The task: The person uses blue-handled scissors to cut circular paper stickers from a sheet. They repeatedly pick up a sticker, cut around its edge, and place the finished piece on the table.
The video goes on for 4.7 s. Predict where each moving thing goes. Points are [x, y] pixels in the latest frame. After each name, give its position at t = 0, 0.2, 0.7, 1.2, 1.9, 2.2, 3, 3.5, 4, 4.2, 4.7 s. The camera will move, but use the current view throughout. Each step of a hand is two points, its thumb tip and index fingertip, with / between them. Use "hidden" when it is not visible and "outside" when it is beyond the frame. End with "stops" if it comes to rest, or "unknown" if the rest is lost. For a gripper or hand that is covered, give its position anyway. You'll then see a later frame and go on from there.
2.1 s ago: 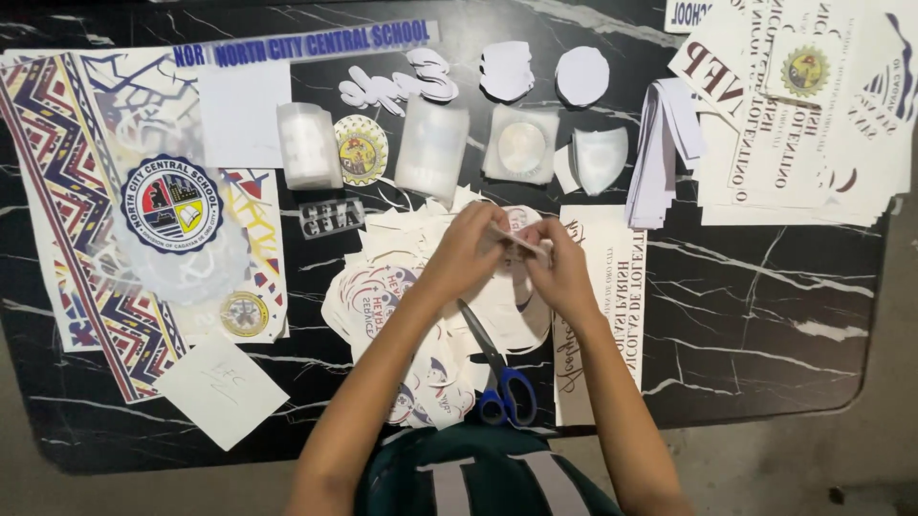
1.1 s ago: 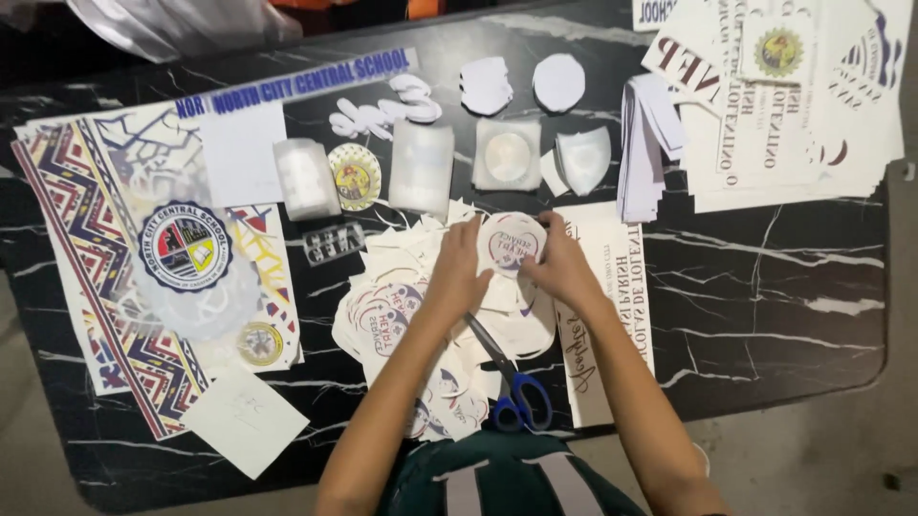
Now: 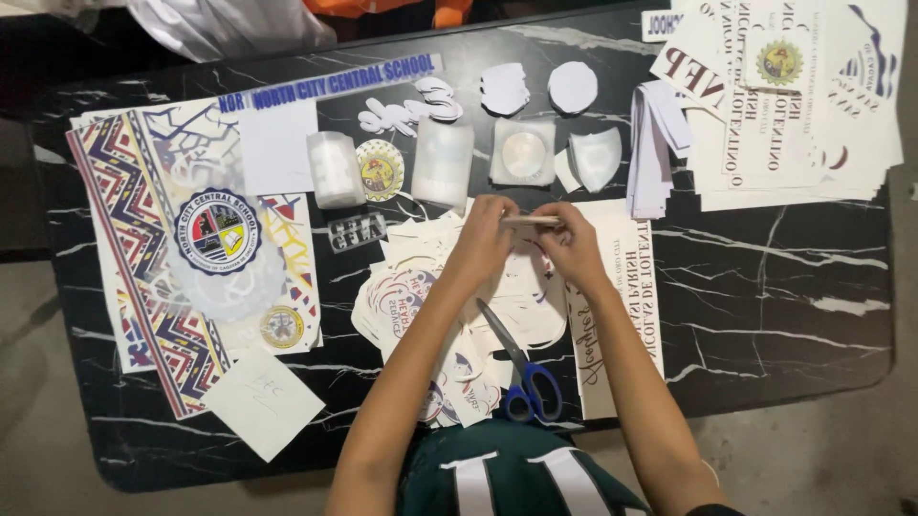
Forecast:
stack of round cut stickers: [531, 221] [529, 230] [503, 218] [469, 213] [495, 240] [525, 244] [661, 237] [691, 249] [693, 247] [688, 230] [688, 230]
blue-handled scissors: [522, 365] [522, 365] [522, 365] [522, 365] [522, 365] [522, 365] [522, 365] [522, 365] [522, 365] [522, 365] [503, 333]
left hand: [511, 236]/[512, 209] [515, 239]/[513, 222] [500, 222]/[495, 208] [466, 216]/[460, 201] [495, 246]/[487, 229] [518, 243]/[498, 212] [533, 291]/[545, 260] [571, 306]/[593, 282] [524, 323]/[540, 292] [474, 321]/[477, 301] [423, 321]/[369, 290]
right hand: [543, 234]/[540, 213] [533, 240]/[531, 220] [555, 246]/[539, 230] [537, 273]/[538, 270] [498, 309]/[510, 271] [546, 278]/[562, 238] [688, 252]/[704, 242] [730, 265]/[757, 256] [718, 265]/[740, 259] [601, 300]/[625, 275] [494, 365]/[507, 329]

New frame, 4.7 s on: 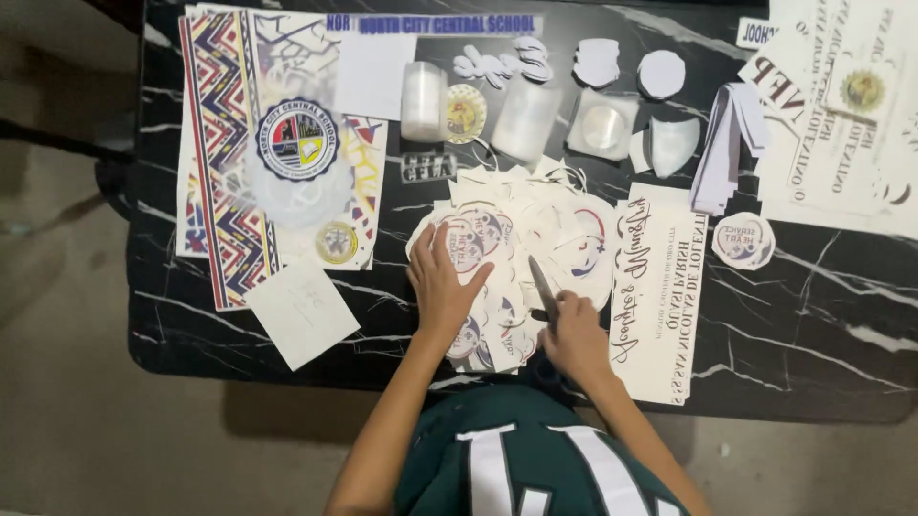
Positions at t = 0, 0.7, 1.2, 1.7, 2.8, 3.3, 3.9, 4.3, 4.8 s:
blue-handled scissors: [551, 307] [563, 301] [562, 308] [562, 308] [562, 308] [562, 308] [556, 313] [559, 315] [569, 323]
large round Service Heart sticker: [574, 241] [574, 241] [584, 253] [593, 263] [603, 221] [595, 202] [610, 223] stops
paper strip with Service Heart logos: [470, 272] [470, 272] [470, 272] [470, 272] [470, 272] [486, 265] [492, 278] [486, 278] [493, 290]
left hand: [493, 265]/[449, 224] [482, 242]/[452, 218] [497, 273]/[485, 239] [501, 271]/[492, 243] [494, 253]/[480, 220] [481, 294]/[451, 257] [468, 277]/[462, 275] [462, 272]/[459, 267] [468, 298]/[453, 257]
right hand: [542, 330]/[562, 297] [556, 316]/[580, 307] [582, 236]/[609, 200] [580, 238]/[601, 207] [620, 205]/[626, 196] [606, 195]/[611, 179] [559, 351]/[583, 318] [546, 365]/[575, 348] [548, 246]/[532, 196]

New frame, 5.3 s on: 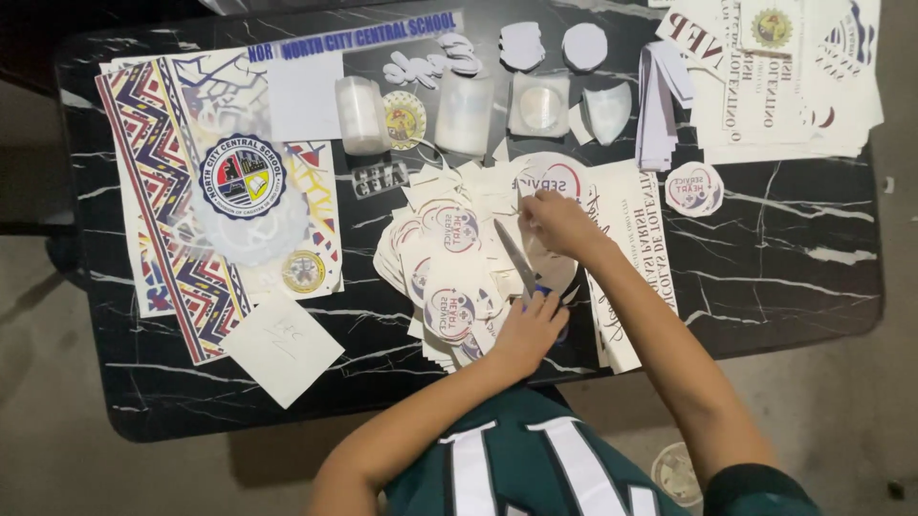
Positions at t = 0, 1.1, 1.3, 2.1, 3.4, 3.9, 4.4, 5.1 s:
blue-handled scissors: [531, 284] [557, 301] [557, 325] [539, 325] stops
bunch of white paper scraps: [502, 193] [488, 188] [488, 201] [497, 205] [540, 190] [614, 220] [772, 290] [797, 280]
left hand: [546, 339]/[566, 308] [585, 378]/[589, 371] [585, 404]/[584, 401] [502, 254]/[500, 248] [535, 217]/[535, 163] [508, 228]/[499, 183] [509, 245]/[516, 200] [529, 230]/[528, 218]
right hand: [534, 226]/[529, 215] [501, 207]/[495, 158] [507, 287]/[467, 190] [508, 181]/[501, 171] [524, 202]/[537, 174] [613, 210]/[609, 198] [760, 282]/[792, 276] [804, 277]/[870, 272]

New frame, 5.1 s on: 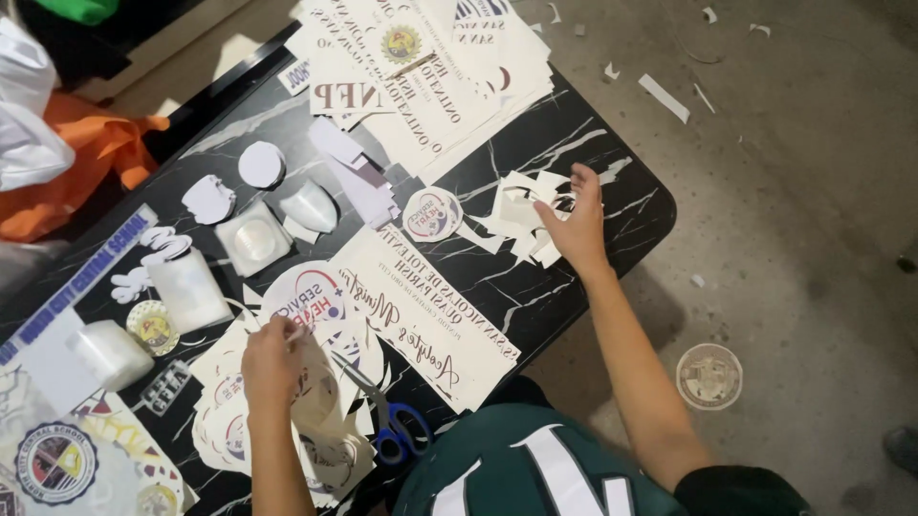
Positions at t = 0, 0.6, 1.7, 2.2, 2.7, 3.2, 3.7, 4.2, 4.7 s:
bunch of white paper scraps: [531, 215] [550, 220] [533, 214] stops
small bunch of white paper scraps: hidden hidden [334, 343] [302, 350] [328, 354] [320, 356] [319, 351] [289, 349] [272, 338]
left hand: [299, 339]/[290, 331] [548, 227]/[538, 208] [333, 344]/[325, 332] [285, 345]/[280, 337] [335, 397]/[285, 341] [322, 380]/[301, 352] [312, 361]/[309, 353] [287, 352]/[285, 343] [274, 369]/[235, 335]
right hand: [533, 210]/[572, 169] [560, 229]/[562, 221] [344, 346]/[317, 326] [300, 340]/[298, 329] [333, 360]/[318, 316] [343, 360]/[327, 352] [339, 354]/[329, 349] [287, 369]/[261, 335] [283, 319]/[281, 311]

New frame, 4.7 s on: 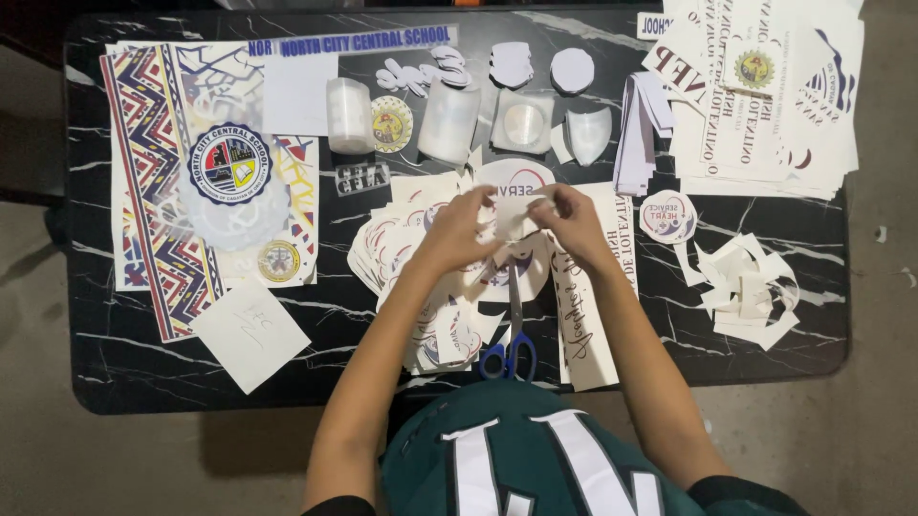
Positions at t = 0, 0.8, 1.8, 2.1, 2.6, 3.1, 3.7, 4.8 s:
blue-handled scissors: [514, 330] [514, 330] [514, 330] [514, 330] [530, 322] [547, 314] [552, 328] [512, 342]
small bunch of white paper scraps: [514, 218] [523, 237] [755, 366] [783, 379] hidden hidden hidden hidden
paper strip with Service Heart logos: [413, 258] [413, 258] [413, 258] [413, 258] [413, 258] [479, 251] [454, 272] [445, 289]
left hand: [502, 243]/[494, 190] [502, 246]/[517, 230] [755, 350]/[755, 334] [805, 358]/[812, 332] [611, 363]/[616, 346] [482, 283]/[465, 250] [442, 288]/[444, 274] [422, 253]/[434, 235]
right hand: [532, 211]/[531, 203] [520, 259]/[514, 244] [753, 381]/[775, 381] [771, 394]/[802, 389] [587, 383]/[590, 369] [532, 365]/[559, 329] [538, 365]/[559, 339] [516, 415]/[512, 333]

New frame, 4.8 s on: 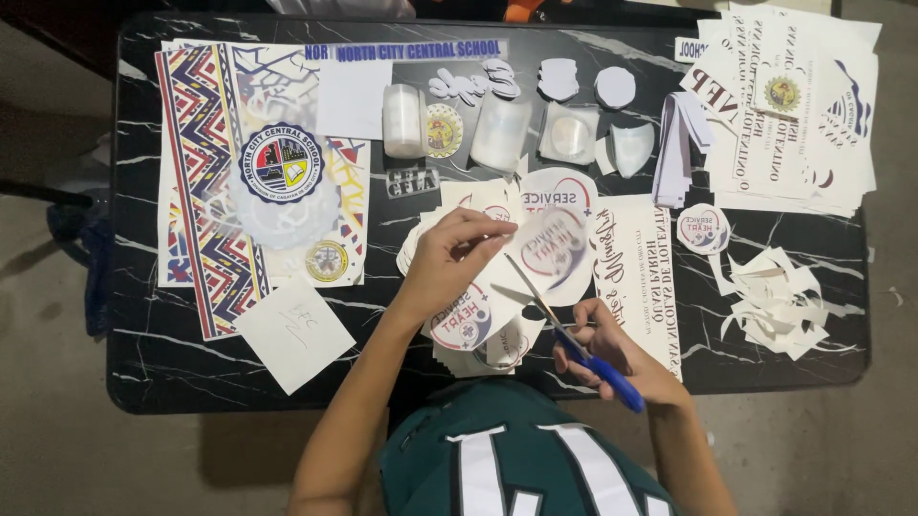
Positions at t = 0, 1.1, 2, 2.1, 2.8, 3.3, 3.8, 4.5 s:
blue-handled scissors: [565, 335] [560, 325] [554, 327] [552, 328] [561, 308] [574, 325] [598, 261] [591, 289]
paper strip with Service Heart logos: [505, 282] [512, 266] [513, 263] [486, 287] [487, 269] [497, 270] [532, 271] [537, 217]
left hand: [499, 244]/[511, 227] [475, 204]/[517, 211] [486, 193]/[518, 207] [485, 200]/[513, 217] [486, 297]/[478, 248] [485, 260]/[486, 251] [518, 259]/[523, 244] [555, 220]/[541, 210]
right hand: [597, 398]/[576, 325] [595, 379]/[575, 331] [569, 377]/[571, 347] [563, 372]/[565, 345] [539, 345]/[585, 330] [566, 361]/[592, 361] [568, 293]/[563, 297] [589, 343]/[568, 310]

